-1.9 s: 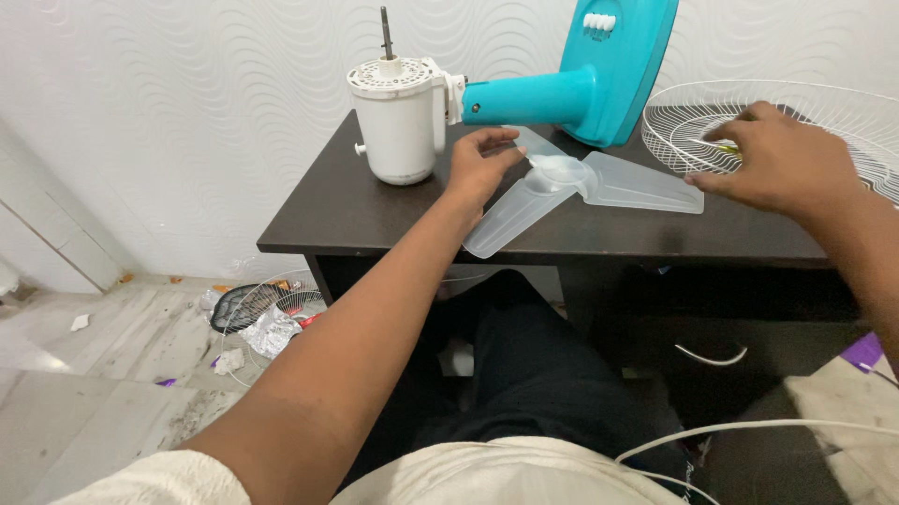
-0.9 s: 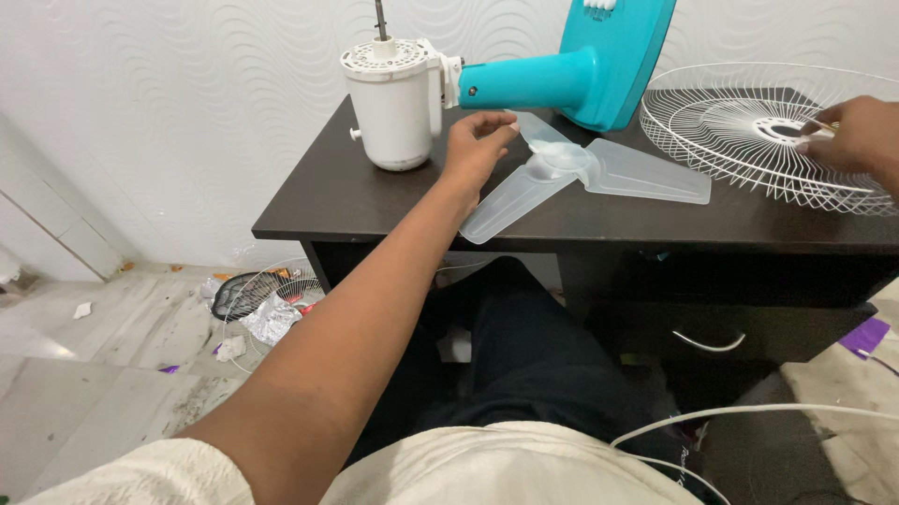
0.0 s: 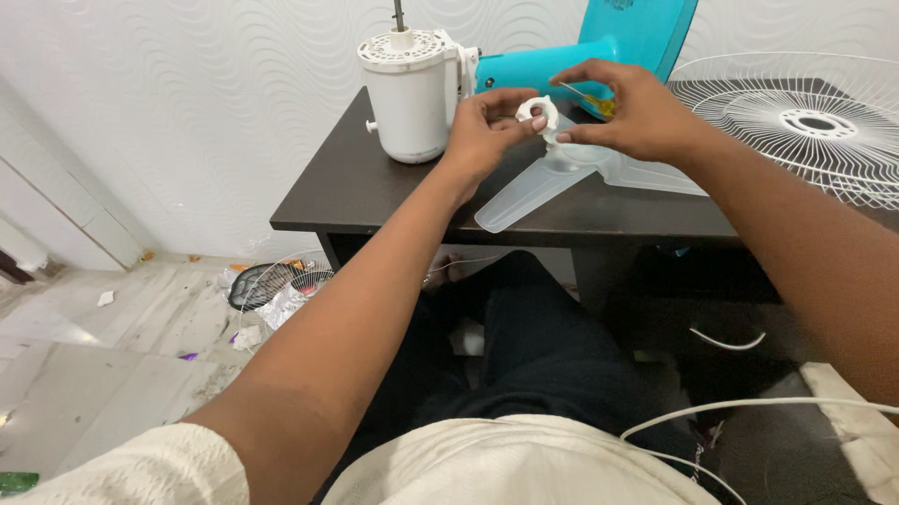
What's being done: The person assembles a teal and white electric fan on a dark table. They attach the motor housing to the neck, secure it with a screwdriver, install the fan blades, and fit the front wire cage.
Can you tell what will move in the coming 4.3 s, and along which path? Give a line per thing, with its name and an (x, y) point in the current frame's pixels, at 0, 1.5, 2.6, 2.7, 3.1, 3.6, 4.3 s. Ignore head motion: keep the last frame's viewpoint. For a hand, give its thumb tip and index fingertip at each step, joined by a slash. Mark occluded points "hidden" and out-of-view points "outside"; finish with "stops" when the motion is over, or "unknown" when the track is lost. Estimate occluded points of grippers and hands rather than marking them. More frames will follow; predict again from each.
yellow-handled screwdriver: (596, 102) hidden (525, 66) (537, 60) (562, 65) (555, 80) (570, 89)
white wire fan cage: (818, 125) hidden (381, 42) stops
white plastic ring nut: (538, 115) (489, 163) stops
left hand: (541, 124)/(531, 95) (436, 103)/(337, 41) (439, 115)/(352, 72) (439, 116)/(366, 77) (440, 117)/(389, 76) (441, 112)/(377, 75) (438, 112)/(353, 63)
right hand: (565, 139)/(566, 91) (632, 22)/outside (511, 90)/(512, 55) (519, 92)/(519, 54) (533, 87)/(533, 58) (526, 97)/(521, 65) (537, 116)/(522, 69)

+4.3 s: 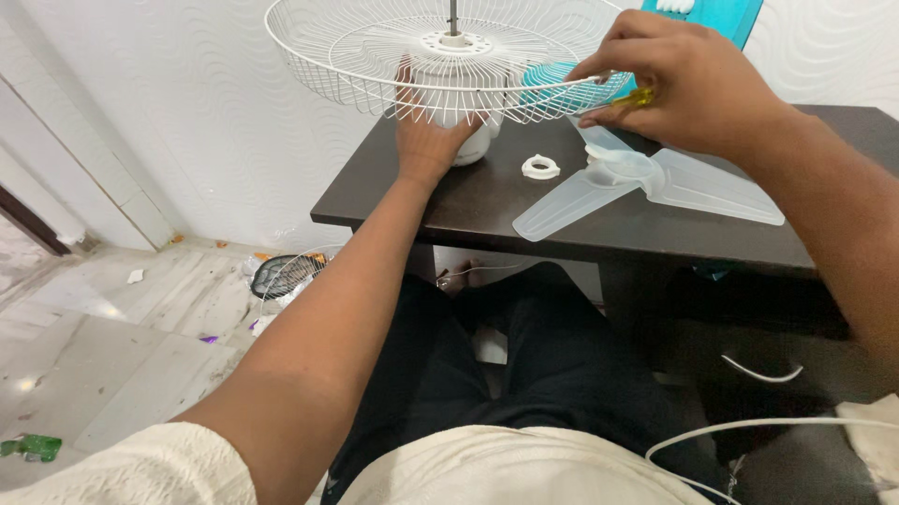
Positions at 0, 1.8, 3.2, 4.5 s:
yellow-handled screwdriver: (631, 100) hidden (312, 52) (517, 78)
white wire fan cage: (452, 42) (451, 36) (472, 36) (463, 15)
left hand: (486, 115)/(407, 62) (487, 112)/(405, 58) (491, 128)/(455, 79) (489, 113)/(408, 61)
right hand: (593, 125)/(583, 77) (570, 28)/(578, 17) (296, 93)/(313, 33) (519, 83)/(519, 70)

